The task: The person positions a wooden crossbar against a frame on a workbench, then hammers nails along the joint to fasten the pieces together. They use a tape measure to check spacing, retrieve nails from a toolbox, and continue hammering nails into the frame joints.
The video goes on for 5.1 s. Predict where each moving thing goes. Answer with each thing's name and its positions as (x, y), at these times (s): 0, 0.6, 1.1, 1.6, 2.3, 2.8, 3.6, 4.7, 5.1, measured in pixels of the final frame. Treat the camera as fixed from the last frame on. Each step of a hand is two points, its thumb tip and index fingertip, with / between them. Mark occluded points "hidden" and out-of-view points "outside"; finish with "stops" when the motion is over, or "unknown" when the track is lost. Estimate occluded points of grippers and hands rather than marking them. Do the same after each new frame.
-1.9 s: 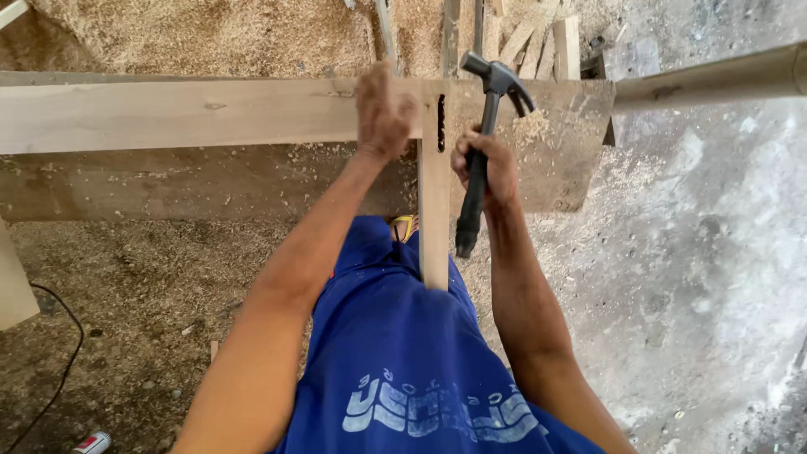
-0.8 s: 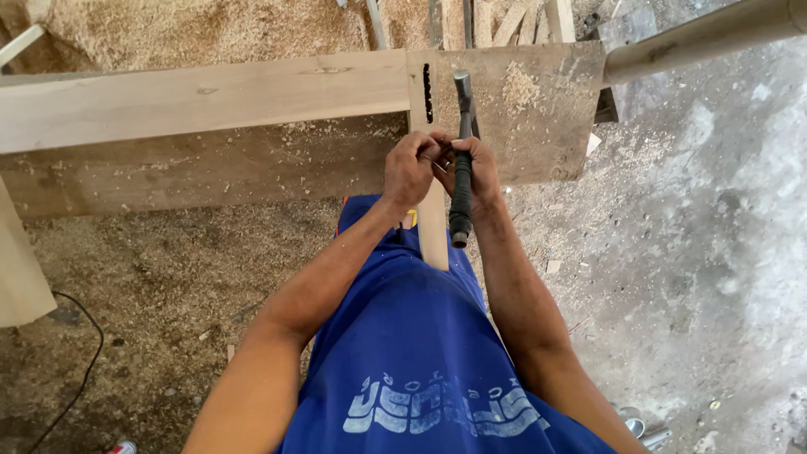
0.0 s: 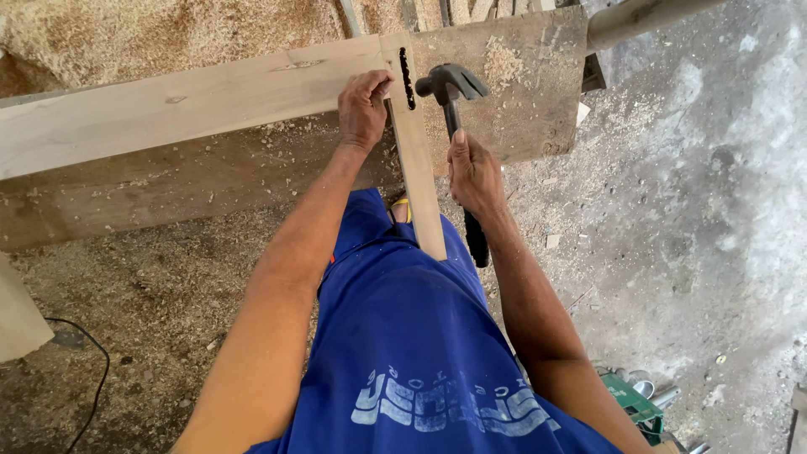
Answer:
claw hammer with black grip: (458, 136) (457, 114) (461, 103) (469, 98) (444, 111) (441, 107) (488, 83) (454, 102) (466, 84)
left hand: (388, 81)/(388, 78) (396, 78)/(397, 77) (395, 82)/(395, 82) (396, 80)/(394, 80) (397, 81)/(395, 76) (408, 116)/(364, 50) (403, 107)/(370, 49) stops
right hand: (459, 132)/(452, 163) (461, 129)/(456, 149) (463, 135)/(461, 154) (472, 139)/(462, 145) (435, 125)/(437, 138) (424, 122)/(430, 134) (476, 120)/(472, 134) (455, 129)/(447, 97) (460, 117)/(456, 111)

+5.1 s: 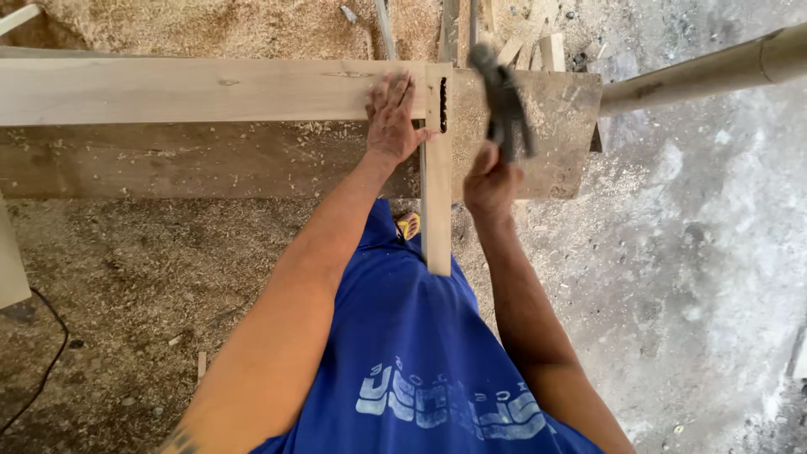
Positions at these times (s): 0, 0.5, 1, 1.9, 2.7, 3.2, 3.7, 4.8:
claw hammer with black grip: (499, 124) (473, 126) (473, 185) (448, 371) outside outside outside outside
hand saw with wooden handle: hidden hidden hidden (429, 441) (429, 441) (429, 441) (432, 446) (456, 452)
left hand: (431, 138)/(409, 82) (435, 134)/(409, 75) (435, 133)/(425, 87) (458, 328)/(460, 321) outside outside outside outside
right hand: (490, 150)/(484, 145) (465, 140)/(470, 154) (463, 176)/(461, 204) (458, 362)/(450, 358) outside outside outside outside

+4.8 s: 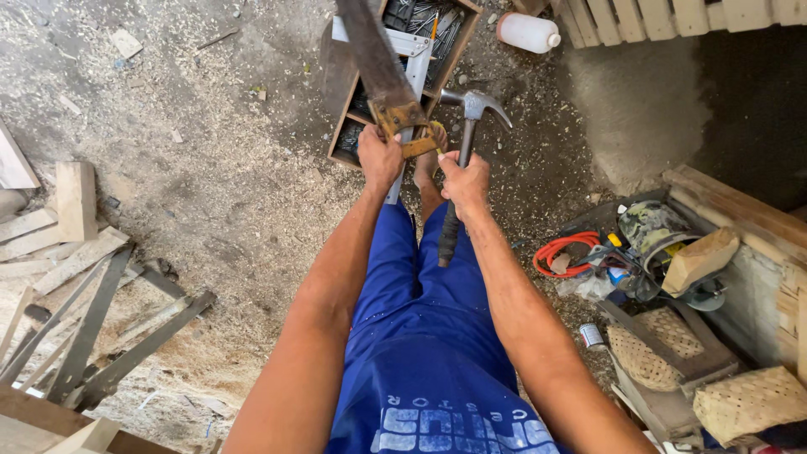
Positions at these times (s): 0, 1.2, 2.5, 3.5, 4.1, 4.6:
claw hammer with black grip: (464, 158) (495, 143) (490, 129) (168, 312) outside outside
hand saw with wooden handle: (376, 61) (315, 69) (315, 69) (315, 69) hidden hidden
small bunch of steel nails: hidden hidden (452, 15) (138, 330) outside outside
left hand: (402, 125)/(384, 123) (444, 64)/(435, 56) (466, 19)/outside (117, 332)/(122, 320) outside outside
right hand: (434, 142)/(439, 147) (467, 127)/(471, 133) (467, 108)/(469, 121) (164, 328)/(181, 312) outside/(81, 447) outside

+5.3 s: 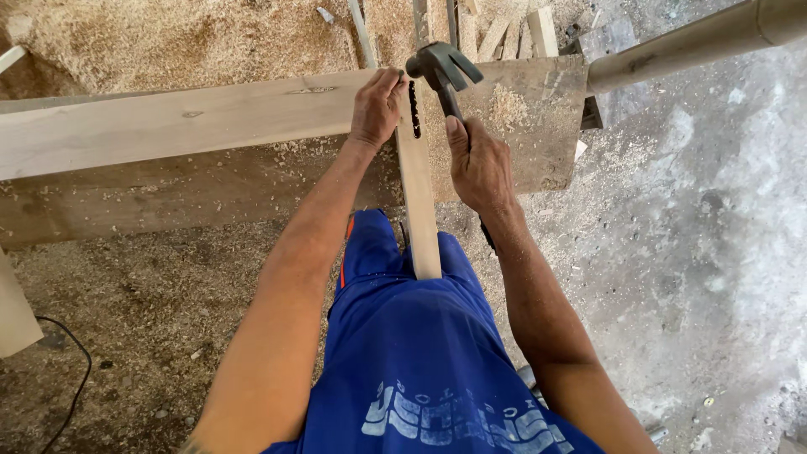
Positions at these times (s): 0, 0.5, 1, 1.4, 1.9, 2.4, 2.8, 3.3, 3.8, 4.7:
claw hammer with black grip: (456, 120) (444, 114) (434, 107) (437, 113) (436, 108) (446, 119) (446, 136) (434, 138) (452, 129) (470, 123)
small bunch of steel nails: (401, 81) (402, 84) hidden hidden hidden (398, 93) (401, 103) stops
left hand: (403, 80)/(398, 81) (403, 86)/(406, 76) (402, 86)/(408, 70) (404, 79)/(410, 60) (401, 79)/(406, 66) (403, 89)/(404, 87) (402, 106)/(402, 97) (398, 110)/(404, 89) (400, 110)/(402, 101) (402, 103)/(404, 95)
right hand: (451, 122)/(460, 146) (439, 120)/(452, 146) (429, 111)/(439, 133) (429, 110)/(443, 135) (427, 109)/(444, 128) (437, 128)/(451, 151) (437, 142)/(454, 163) (423, 143)/(447, 163) (445, 147)/(455, 153) (457, 144)/(462, 138)

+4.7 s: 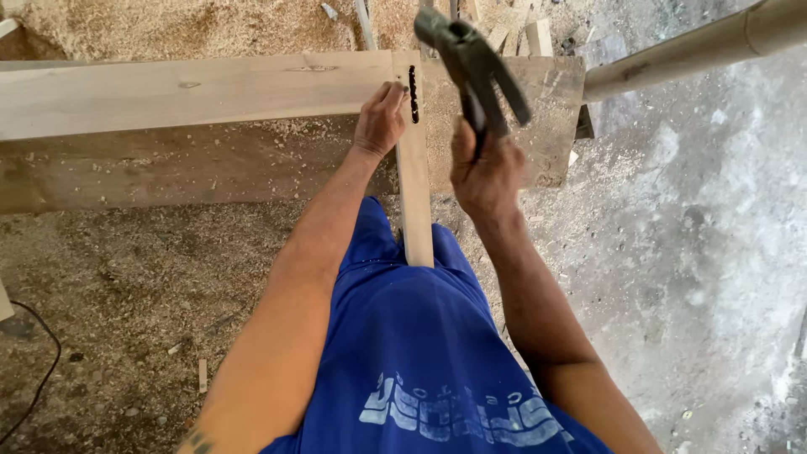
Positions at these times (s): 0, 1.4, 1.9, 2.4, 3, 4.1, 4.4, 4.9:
claw hammer with black grip: (477, 107) (341, 148) (115, 175) (18, 142) outside outside outside outside
small bunch of steel nails: (403, 91) (314, 145) (58, 193) outside hidden hidden hidden hidden
left hand: (406, 94)/(408, 84) (322, 150)/(312, 135) (68, 178)/(84, 186) outside outside outside (2, 109)/outside (11, 112)/outside
right hand: (464, 127)/(467, 123) (331, 131)/(309, 134) (97, 171)/(74, 175) outside outside outside outside outside/(4, 33)

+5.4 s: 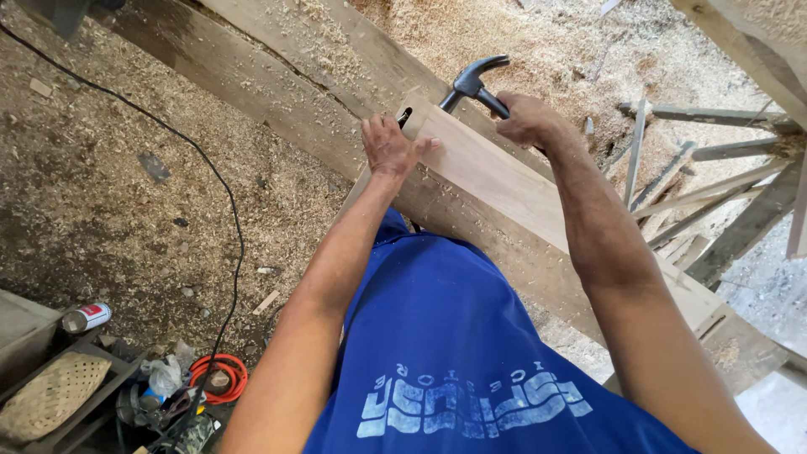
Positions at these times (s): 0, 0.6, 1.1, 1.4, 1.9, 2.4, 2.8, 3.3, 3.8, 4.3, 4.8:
claw hammer with black grip: (499, 110) (484, 152) (478, 172) (481, 181) (483, 163) (457, 167) (454, 167) (473, 163) (471, 161) (476, 148) (452, 152)
small bunch of steel nails: hidden (376, 108) (395, 110) (405, 112) (403, 114) (408, 115) (409, 117) hidden hidden hidden hidden
left hand: (443, 142)/(396, 124) (388, 100)/(382, 112) (420, 105)/(418, 97) (427, 109)/(430, 102) (426, 113)/(426, 108) (429, 116)/(429, 113) (429, 116)/(429, 111) (437, 136)/(387, 96) (443, 142)/(383, 113) (441, 140)/(384, 111) (438, 138)/(381, 106)
right hand: (505, 122)/(497, 113) (468, 151)/(478, 150) (468, 169)/(463, 176) (462, 192)/(472, 195) (481, 170)/(485, 183) (454, 173)/(466, 185) (453, 174)/(463, 184) (471, 171)/(475, 186) (467, 170)/(477, 181) (477, 164)/(481, 176) (453, 166)/(464, 174)

